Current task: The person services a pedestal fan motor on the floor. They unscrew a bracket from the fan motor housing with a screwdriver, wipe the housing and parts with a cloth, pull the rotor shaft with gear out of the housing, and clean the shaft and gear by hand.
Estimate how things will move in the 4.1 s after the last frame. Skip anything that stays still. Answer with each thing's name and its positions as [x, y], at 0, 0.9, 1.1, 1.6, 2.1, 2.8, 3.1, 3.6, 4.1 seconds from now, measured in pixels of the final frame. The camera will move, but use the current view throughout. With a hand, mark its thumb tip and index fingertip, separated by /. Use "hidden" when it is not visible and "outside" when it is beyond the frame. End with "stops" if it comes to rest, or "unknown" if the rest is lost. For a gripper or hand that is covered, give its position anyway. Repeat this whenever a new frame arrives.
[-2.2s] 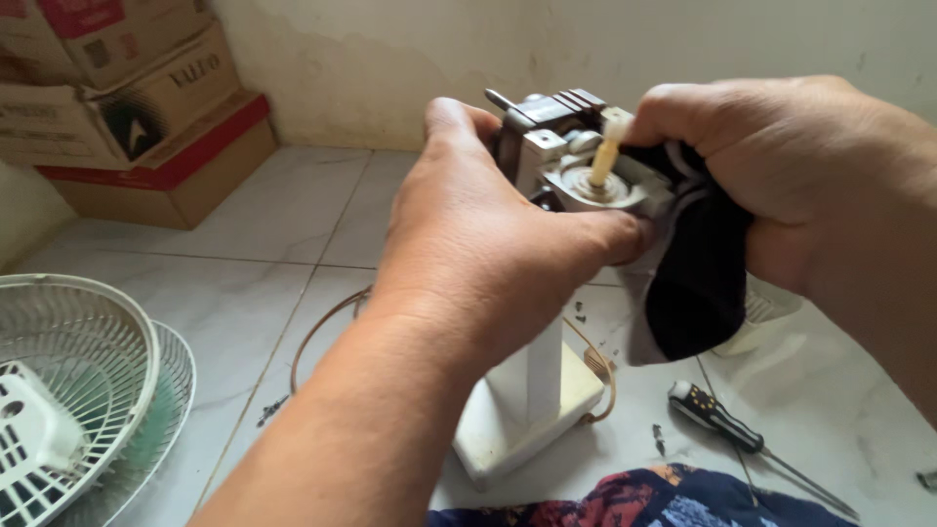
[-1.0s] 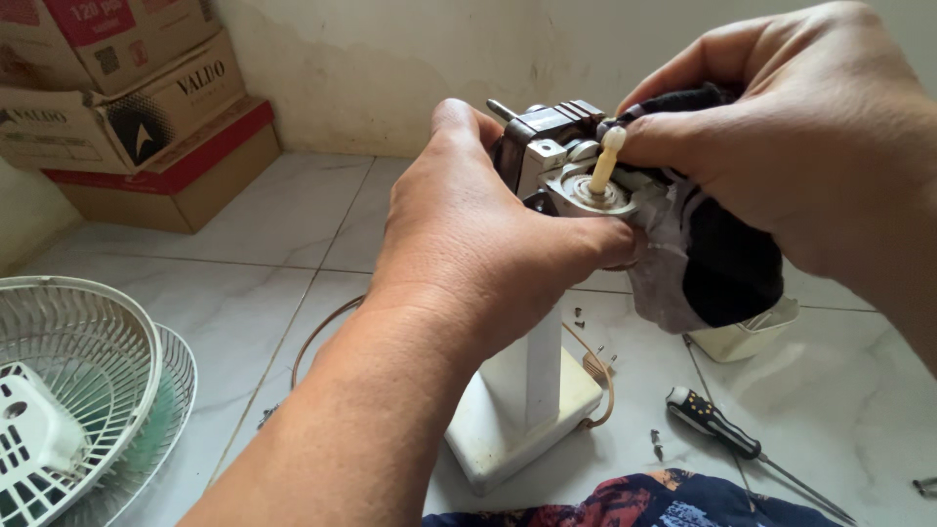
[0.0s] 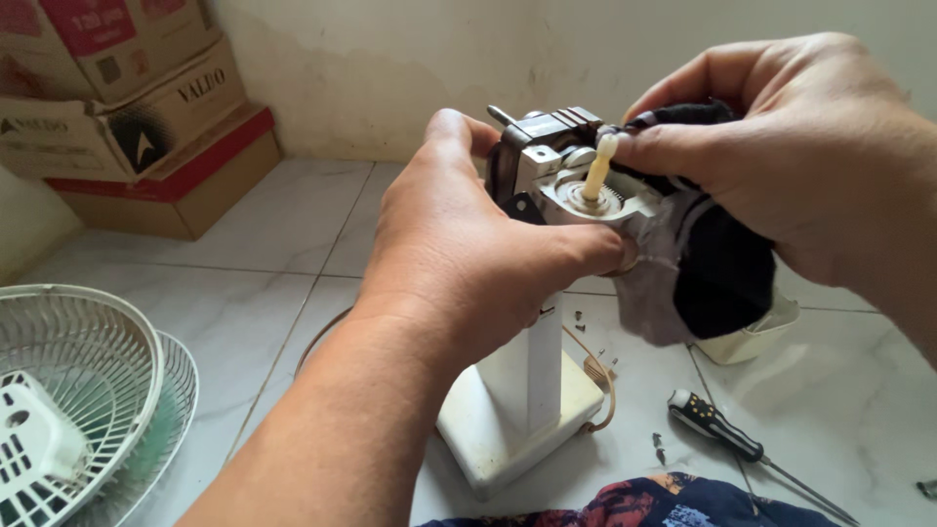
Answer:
black and grey sock used as a cloth: [697, 263] [749, 290] [707, 280] [736, 271] [776, 248] [781, 240] [716, 218] [657, 210] [646, 204]
fan motor on white pedestal: [564, 171] [561, 173] [560, 175] [568, 170] [571, 176] [574, 175] [565, 179] [527, 179] [521, 192]
small black plastic bracket: [524, 209] [512, 212] [510, 212] [526, 210] [490, 209] [514, 212] [523, 213] [471, 200] [466, 196]
left hand: [619, 252]/[510, 158] [615, 258]/[511, 158] [619, 258]/[516, 155] [646, 250]/[504, 156] [625, 268]/[497, 154] [618, 270]/[575, 198] [648, 259]/[522, 170] [593, 262]/[558, 150] [577, 262]/[566, 155]
right hand: [623, 141]/[633, 125] [656, 173]/[650, 167] [632, 161]/[628, 149] [643, 134]/[640, 134] [699, 86]/[693, 100] [703, 99]/[692, 87] [614, 157]/[592, 131] [556, 167]/[540, 132] [527, 164]/[518, 123]

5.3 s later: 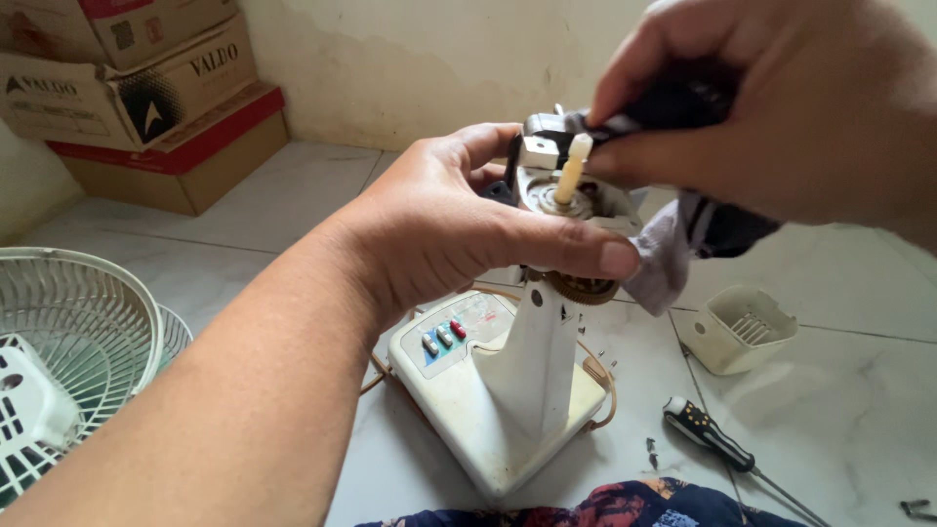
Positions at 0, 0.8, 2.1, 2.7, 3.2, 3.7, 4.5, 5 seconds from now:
black and grey sock used as a cloth: [703, 220] [720, 258] [732, 258] [699, 270] [701, 265] [697, 291] [642, 164] [704, 416]
fan motor on white pedestal: [561, 176] [562, 180] [567, 176] [564, 181] [567, 178] [565, 177] [537, 186] [576, 178]
small black plastic bracket: [498, 193] [498, 196] [500, 197] [503, 199] [508, 202] [500, 204] [530, 237] [531, 234]
left hand: [608, 257]/[582, 151] [606, 265]/[575, 155] [612, 264]/[583, 152] [620, 266]/[579, 155] [629, 264]/[574, 157] [621, 265]/[569, 156] [648, 273]/[555, 152] [654, 260]/[553, 161]
right hand: [619, 158]/[618, 117] [603, 178]/[603, 160] [630, 154]/[629, 139] [595, 151]/[613, 143] [589, 142]/[606, 126] [604, 171]/[596, 148] [570, 170]/[569, 133] [650, 247]/[648, 201]

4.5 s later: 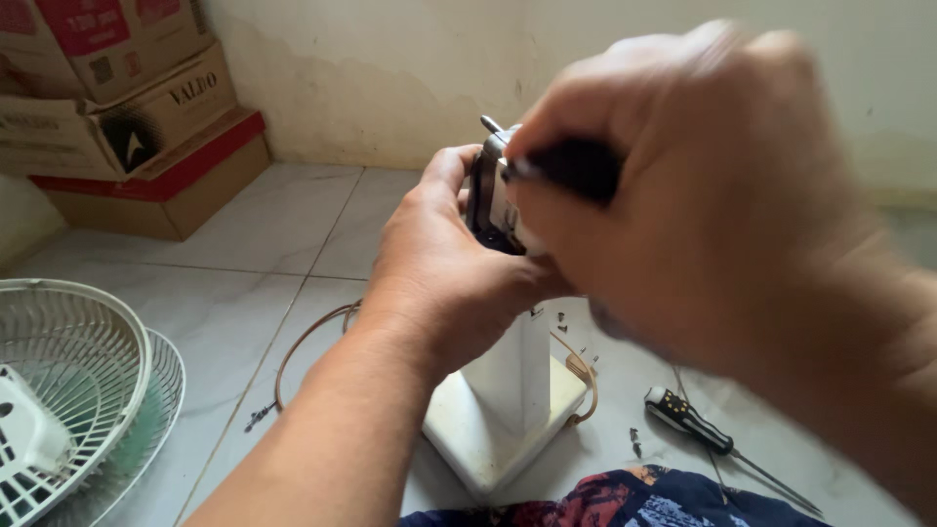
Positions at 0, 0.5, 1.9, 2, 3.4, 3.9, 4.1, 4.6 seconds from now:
black and grey sock used as a cloth: [578, 170] [648, 384] [678, 376] [679, 374] [669, 393] [651, 391] [659, 369] [672, 318]
fan motor on white pedestal: [501, 193] [534, 184] [541, 189] [539, 188] [530, 192] stops
small black plastic bracket: [498, 240] [497, 236] [468, 230] [467, 227] [444, 348] [456, 349] [459, 346] [469, 344]
left hand: [601, 265]/[517, 162] [605, 253]/[514, 170] [566, 277]/[525, 170] [562, 277]/[531, 165] [496, 264]/[499, 267] stops
right hand: [518, 177]/[515, 146] [594, 241]/[588, 200] [626, 222]/[621, 205] [634, 219]/[631, 208] [639, 231]/[616, 213] [630, 227]/[594, 198] [628, 205]/[592, 177] [556, 162]/[546, 149]

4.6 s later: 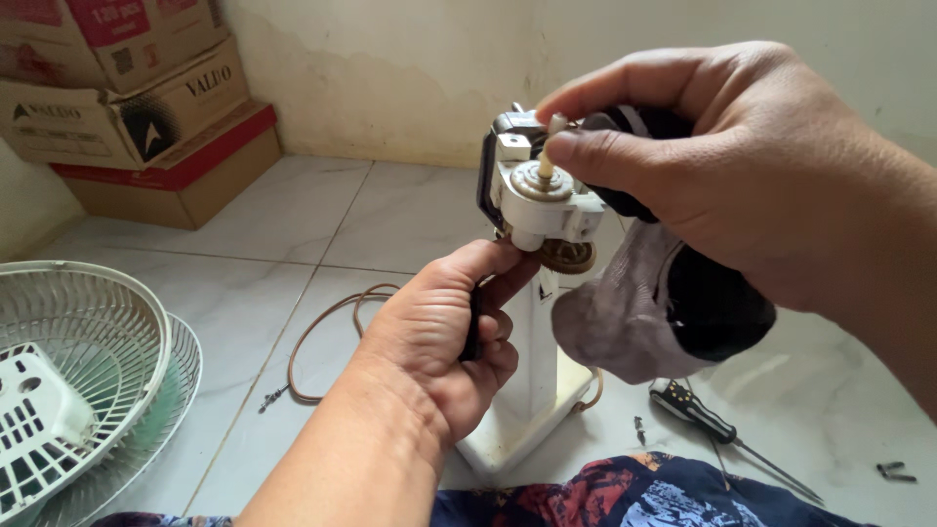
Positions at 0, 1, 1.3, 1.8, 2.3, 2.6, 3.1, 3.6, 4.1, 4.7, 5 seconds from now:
black and grey sock used as a cloth: [671, 293] [661, 276] [668, 264] [684, 249] [679, 242] [677, 248] [700, 265] [678, 320] [645, 306] [641, 319] [648, 305]
fan motor on white pedestal: [536, 176] [539, 184] [539, 186] [541, 193] [532, 194] [534, 193] [511, 189] [493, 205] [495, 193] [499, 192] [510, 197]
cream plastic shaft with gear tip: [548, 161] [544, 169] [547, 160] [557, 136] [571, 114] [560, 125] [651, 78] [625, 132] [574, 135] [562, 138] [547, 148]
small black plastic bracket: [473, 322] [464, 283] [454, 294] [439, 302] [435, 300] [434, 298] [392, 295] [334, 324] [348, 303] [355, 304] [367, 315]
left hand: [507, 244]/[507, 244] [514, 178]/[523, 220] [492, 176]/[516, 218] [477, 186]/[499, 235] [471, 184]/[491, 239] [473, 179]/[492, 239] [435, 178]/[440, 210] [400, 206]/[429, 220] [401, 189]/[444, 216] [414, 193]/[445, 220] [430, 204]/[463, 228]
right hand: [560, 140]/[551, 130] [560, 130]/[548, 135] [562, 101]/[553, 110] [594, 49]/[595, 62] [629, 22]/[640, 90] [610, 27]/[621, 89] [753, 23]/[692, 68] [730, 80]/[671, 116] [673, 92]/[635, 117] [662, 92]/[631, 130] [633, 78]/[611, 124]

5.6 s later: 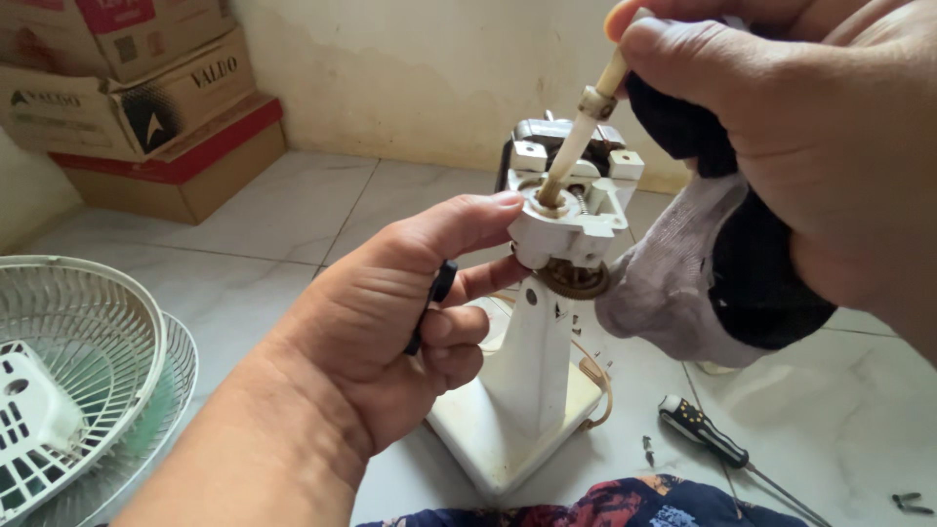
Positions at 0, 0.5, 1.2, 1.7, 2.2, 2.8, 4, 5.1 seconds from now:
black and grey sock used as a cloth: [717, 249] [736, 229] [745, 297] [679, 284] [720, 298] [742, 318] [753, 335] [755, 342]
fan motor on white pedestal: [568, 190] [575, 186] [561, 211] stops
cream plastic shaft with gear tip: [584, 127] [599, 118] [621, 180] [635, 206] [656, 239] [646, 220] [638, 264] [660, 261]
small black plastic bracket: [433, 300] [441, 297] [487, 251] [535, 205] [526, 233] [476, 238] [506, 289] [515, 291]
left hand: [500, 204]/[529, 223] [507, 196]/[536, 220] [661, 117]/[599, 178] [639, 138]/[628, 213] [650, 158]/[670, 218] [586, 140]/[617, 182] [640, 229]/[627, 252] [658, 220]/[656, 248]
right hand: [641, 23]/[633, 19] [668, 6]/[677, 55] [685, 50]/[682, 107] [709, 36]/[653, 99] [762, 19]/[669, 101] [711, 106]/[653, 101] [714, 138]/[657, 129] [716, 124]/[666, 125]

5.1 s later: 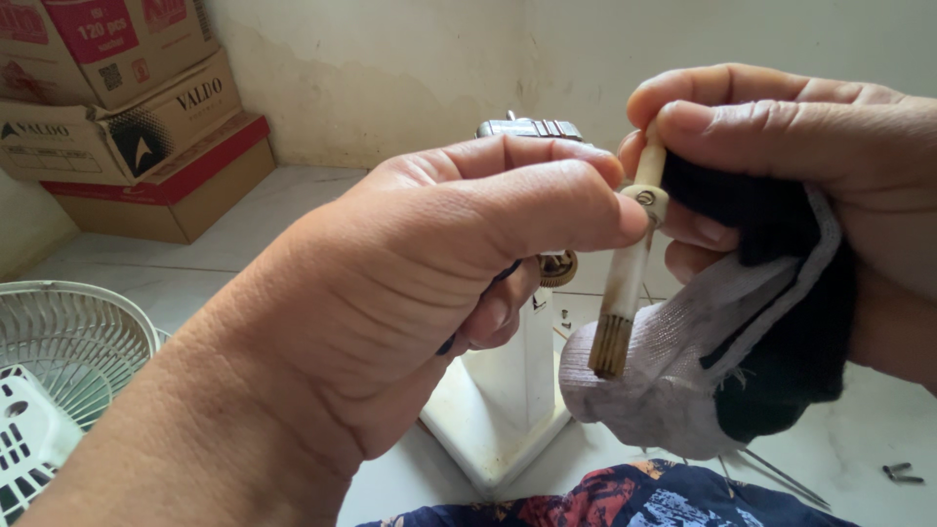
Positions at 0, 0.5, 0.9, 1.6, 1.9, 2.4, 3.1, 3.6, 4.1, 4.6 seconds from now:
black and grey sock used as a cloth: [732, 322] [736, 323] [738, 327] [731, 332] [740, 363] [744, 244] [703, 202] [700, 208] [694, 226] [685, 252]
fan motor on white pedestal: [530, 136] [530, 136] [530, 136] [530, 136] [530, 136] [530, 136] [548, 187] stops
cream plastic shaft with gear tip: [632, 249] [639, 255] [643, 260] [639, 261] [619, 289] [645, 85] [570, 134] [561, 143] [560, 153] [556, 181]
small black plastic bracket: [490, 285] [494, 284] [498, 289] [494, 294] [495, 314] [460, 300] [429, 288] stops
left hand: [616, 208]/[624, 236] [626, 206]/[622, 237] [625, 194]/[628, 238] [613, 207]/[609, 252] [614, 234]/[602, 272] [492, 193]/[498, 192] [496, 205]/[496, 238] [499, 205]/[505, 230] [502, 195]/[509, 225] [497, 193]/[502, 229]
right hand: [679, 115]/[634, 119] [682, 114]/[644, 122] [676, 119]/[648, 132] [675, 118]/[670, 190] [662, 172]/[627, 188] [715, 20]/[703, 43] [585, 63]/[598, 28] [569, 78]/[581, 42] [566, 91]/[562, 61] [553, 153]/[571, 131]

